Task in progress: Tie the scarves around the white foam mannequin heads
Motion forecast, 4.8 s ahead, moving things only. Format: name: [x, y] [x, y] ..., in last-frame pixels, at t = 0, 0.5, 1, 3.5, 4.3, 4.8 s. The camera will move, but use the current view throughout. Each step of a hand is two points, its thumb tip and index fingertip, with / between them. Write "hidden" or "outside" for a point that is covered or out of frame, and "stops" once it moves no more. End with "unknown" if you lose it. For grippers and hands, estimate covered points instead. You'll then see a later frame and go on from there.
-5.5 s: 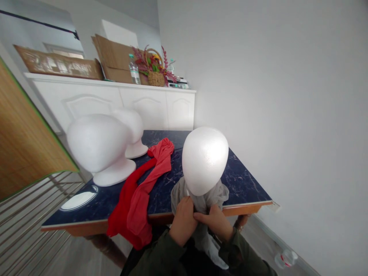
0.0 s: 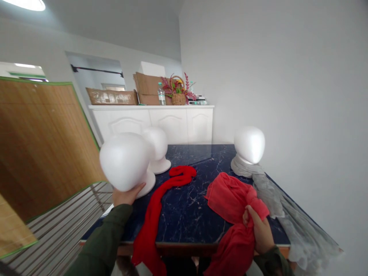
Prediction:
white foam mannequin head: hidden [137, 162] [162, 166] [212, 190] stops
coral pink scarf: [239, 213] [238, 213] [280, 212] [172, 185] [203, 238] [202, 231]
right hand: [247, 206]/[247, 215] [246, 206]/[246, 219] [280, 177]/[276, 186] [240, 191]/[246, 200] [214, 224]/[211, 233] [207, 236]/[208, 225]

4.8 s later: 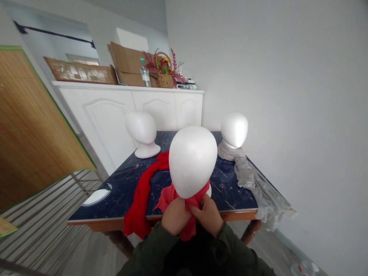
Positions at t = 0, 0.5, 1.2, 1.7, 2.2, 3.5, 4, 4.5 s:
white foam mannequin head: [193, 166] [193, 166] [193, 166] [193, 166] [183, 165] [245, 145] stops
coral pink scarf: [187, 205] [188, 207] [180, 205] [183, 211] [190, 206] [243, 177] [246, 174] [245, 173]
bright red scarf: [142, 192] [142, 192] [142, 192] [142, 192] [142, 192] [142, 192] [148, 186] [148, 181]
left hand: [189, 207]/[196, 198] [188, 196]/[188, 195] [168, 188]/[168, 195] [189, 246]/[187, 264] [180, 195]/[172, 179] [227, 177]/[218, 163] [146, 202]/[135, 194] [151, 200]/[150, 199]
right hand: [191, 208]/[193, 200] [200, 204]/[196, 201] [198, 195]/[196, 196] [199, 191]/[197, 191] unknown

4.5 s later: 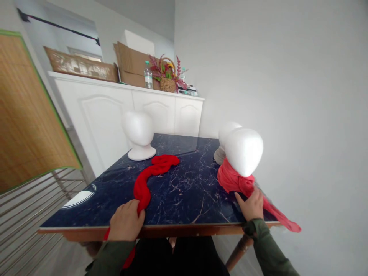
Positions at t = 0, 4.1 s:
bright red scarf: [142, 188] [208, 185]
right hand: [237, 193]/[252, 187] [192, 174]/[192, 177]

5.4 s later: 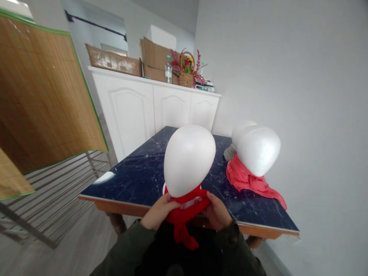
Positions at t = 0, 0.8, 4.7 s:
bright red scarf: [186, 210] [182, 205] [259, 234]
left hand: [183, 207]/[186, 198] [174, 197]/[181, 187] [221, 217]/[223, 195]
right hand: [204, 192]/[203, 198] [183, 220]/[181, 200] unknown

